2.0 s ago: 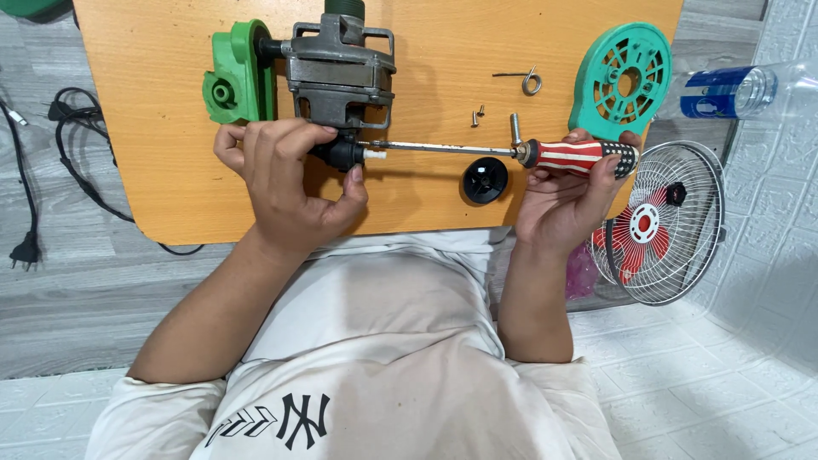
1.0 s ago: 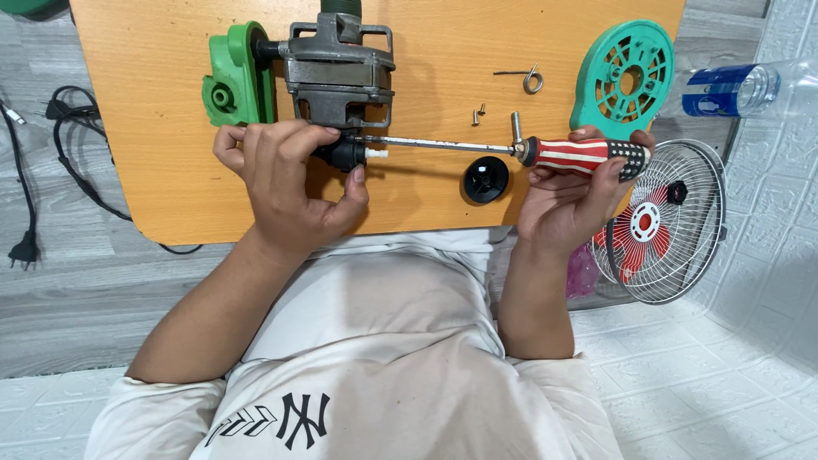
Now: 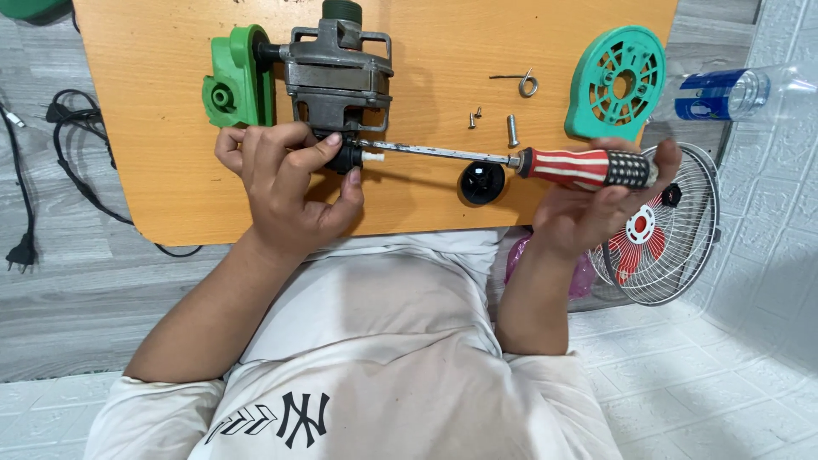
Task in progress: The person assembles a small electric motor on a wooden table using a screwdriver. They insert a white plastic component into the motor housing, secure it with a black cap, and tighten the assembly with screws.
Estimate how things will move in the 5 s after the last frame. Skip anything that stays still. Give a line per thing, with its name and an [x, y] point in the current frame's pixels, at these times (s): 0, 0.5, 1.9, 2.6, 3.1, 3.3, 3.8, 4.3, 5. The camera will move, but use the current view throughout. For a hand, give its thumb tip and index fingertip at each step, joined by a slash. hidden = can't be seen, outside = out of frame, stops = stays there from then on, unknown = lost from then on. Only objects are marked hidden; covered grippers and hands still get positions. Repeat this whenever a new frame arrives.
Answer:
screwdriver with American flag handle: [537, 162] [524, 153] [534, 128] [533, 129] [527, 131] [527, 123] [525, 131] [528, 130] [534, 124]
left hand: [351, 163]/[340, 146] [355, 164]/[342, 146] [355, 167]/[333, 141] [361, 162]/[337, 140] [360, 162]/[339, 139] [358, 161]/[337, 139] [356, 162]/[337, 139] [363, 162]/[341, 138] [376, 164]/[320, 139]
right hand: [623, 189]/[672, 152] [617, 190]/[616, 129] [620, 133]/[682, 94] [625, 137]/[681, 83] [620, 136]/[634, 100] [589, 130]/[654, 76] [603, 124]/[621, 108] [598, 135]/[644, 96] [616, 138]/[660, 92]

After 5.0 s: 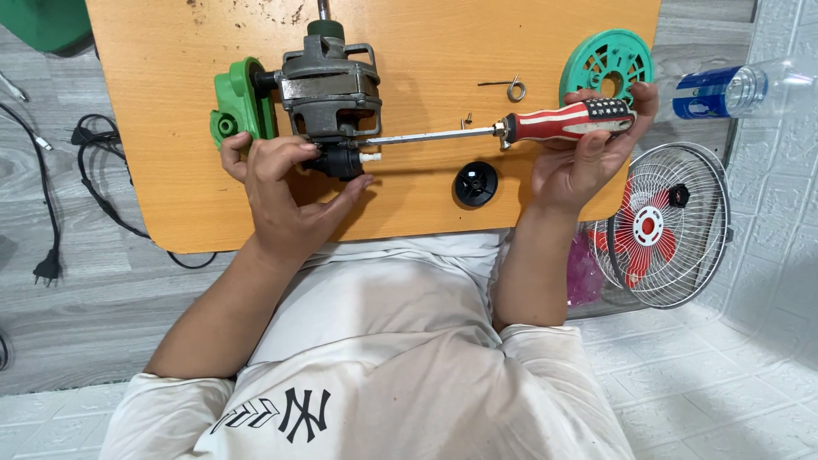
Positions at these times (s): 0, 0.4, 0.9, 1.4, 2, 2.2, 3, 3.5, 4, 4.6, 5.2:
screwdriver with American flag handle: [521, 126] [525, 123] [595, 138] [602, 131] [582, 155] [546, 164] [521, 173] [509, 177] [509, 177] [524, 199] [513, 172]
small silver screw: [469, 118] [469, 118] [469, 118] [468, 117] [436, 165] [395, 200] [355, 215] [343, 225] [347, 227] [345, 218] [343, 218]
left hand: [369, 171]/[312, 147] [377, 173]/[321, 149] [383, 172]/[336, 154] [380, 173]/[335, 157] [385, 197]/[360, 162] [387, 222]/[376, 187] [357, 223]/[341, 220] [350, 229]/[333, 226] [354, 233]/[337, 230] [353, 221]/[343, 222] [361, 220]/[342, 215]
right hand: [601, 136]/[643, 90] [614, 130]/[638, 88] [697, 135]/[713, 111] [694, 136]/[716, 121] [678, 154]/[685, 127] [645, 154]/[653, 120] [625, 161]/[621, 121] [609, 160]/[607, 121] [606, 161]/[600, 122] [627, 216]/[600, 176] [599, 163]/[609, 120]

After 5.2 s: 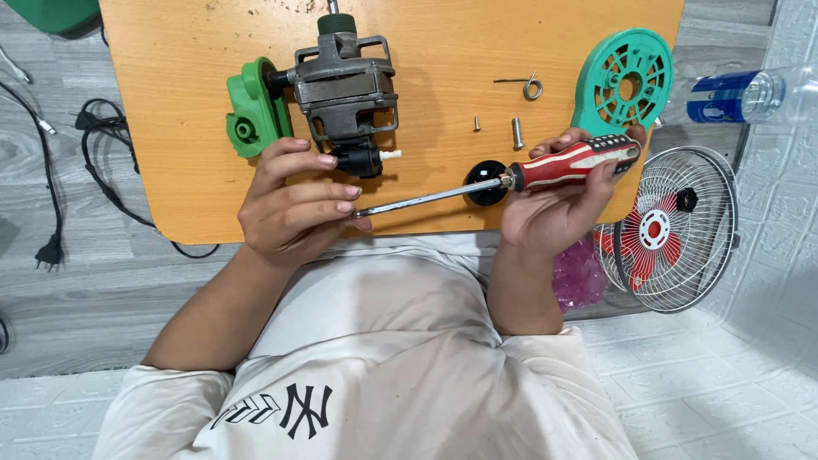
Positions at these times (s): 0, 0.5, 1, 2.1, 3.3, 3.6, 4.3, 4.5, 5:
screwdriver with American flag handle: [527, 174] [560, 156] [545, 153] [544, 165] [546, 157] [543, 158] [549, 152] [550, 159] [548, 162]
small silver screw: [353, 213] [406, 174] [391, 173] [391, 177] [392, 172] [390, 176] [394, 158] [399, 183] [393, 198]
left hand: [373, 217]/[354, 212] [403, 169]/[391, 136] [382, 163]/[383, 137] [383, 162]/[385, 129] [394, 167]/[386, 131] [390, 167]/[385, 130] [404, 175]/[393, 142] [404, 182]/[396, 162] [405, 190]/[398, 176]
right hand: [616, 169]/[628, 125] [637, 151]/[662, 122] [616, 143]/[645, 115] [627, 168]/[658, 138] [631, 155]/[653, 123] [627, 153]/[649, 123] [633, 158]/[650, 127] [631, 157]/[637, 121] [628, 156]/[647, 124]

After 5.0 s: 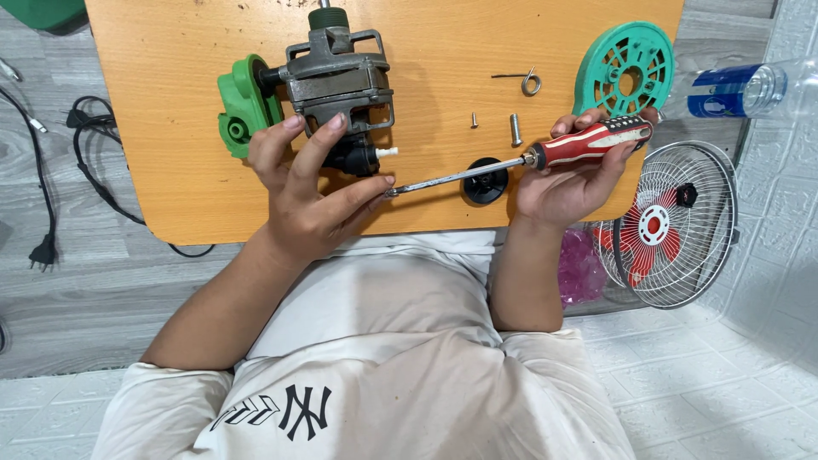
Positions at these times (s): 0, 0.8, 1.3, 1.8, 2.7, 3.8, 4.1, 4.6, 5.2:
screwdriver with American flag handle: [546, 155] [558, 179] [547, 236] [552, 239] [550, 148] [535, 149] stops
small silver screw: [389, 193] [388, 190] [389, 190] [386, 196] [387, 172] [381, 172] stops
left hand: [400, 184]/[393, 170] [389, 179]/[384, 175] [388, 177]/[382, 176] [391, 186]/[384, 180] [386, 158]/[367, 166] [373, 158]/[364, 167] [377, 164]/[364, 167] stops
right hand: [627, 148]/[646, 114] [650, 187]/[685, 150] [605, 295]/[707, 278] [650, 306]/[643, 226] [609, 136]/[666, 117] [592, 142]/[646, 119] [612, 155]/[682, 126] [648, 181]/[660, 126] [650, 161]/[681, 113]

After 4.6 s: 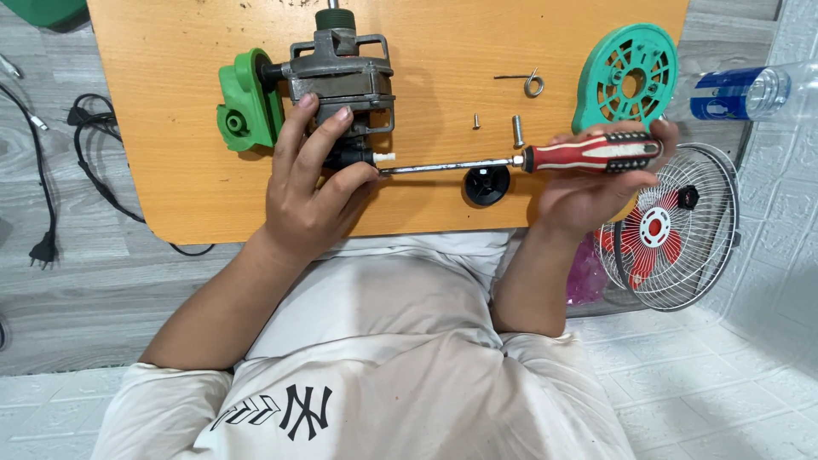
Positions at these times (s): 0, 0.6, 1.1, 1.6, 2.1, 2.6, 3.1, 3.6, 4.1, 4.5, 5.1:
left hand: [382, 166]/[369, 167] [387, 167]/[371, 167] [385, 168]/[370, 168] [386, 168]/[371, 168] [390, 169]/[372, 167] [380, 167]/[374, 165] [374, 168]/[371, 166] [377, 168]/[366, 146] [374, 168]/[345, 133] [364, 170]/[314, 117] [368, 169]/[326, 125]
right hand: [652, 186]/[665, 131] [654, 165]/[686, 117] [669, 180]/[657, 110] [632, 148]/[692, 106] [646, 151]/[625, 120] [629, 144]/[658, 95] [624, 152]/[655, 108] [640, 149]/[625, 119] [641, 148]/[635, 107] [626, 140]/[633, 116] [624, 147]/[647, 100]

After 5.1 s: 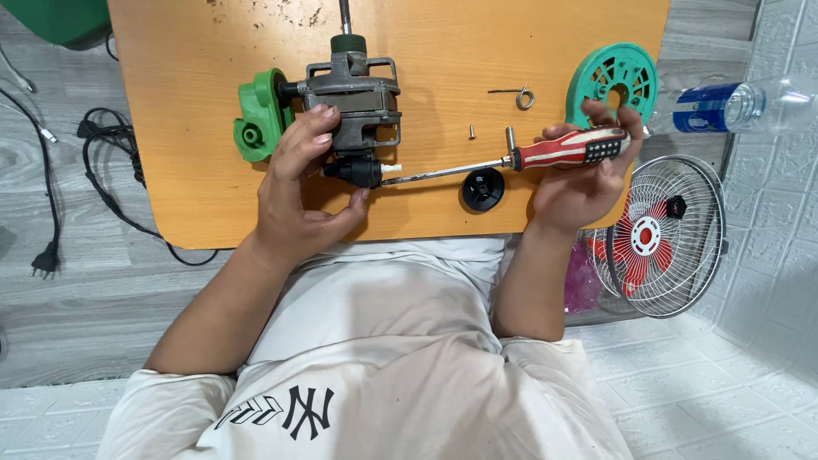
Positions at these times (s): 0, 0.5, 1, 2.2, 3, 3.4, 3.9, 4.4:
left hand: [369, 178]/[330, 135] [370, 179]/[341, 143] [375, 177]/[346, 146] [376, 177]/[352, 151] [376, 175]/[356, 152] [377, 175]/[359, 157] stops
right hand: [612, 156]/[633, 112] [621, 156]/[637, 127] [622, 152]/[618, 139] [606, 155]/[649, 116] [614, 142]/[620, 124] [640, 163]/[614, 143] [618, 156]/[639, 123] [607, 161]/[653, 121]

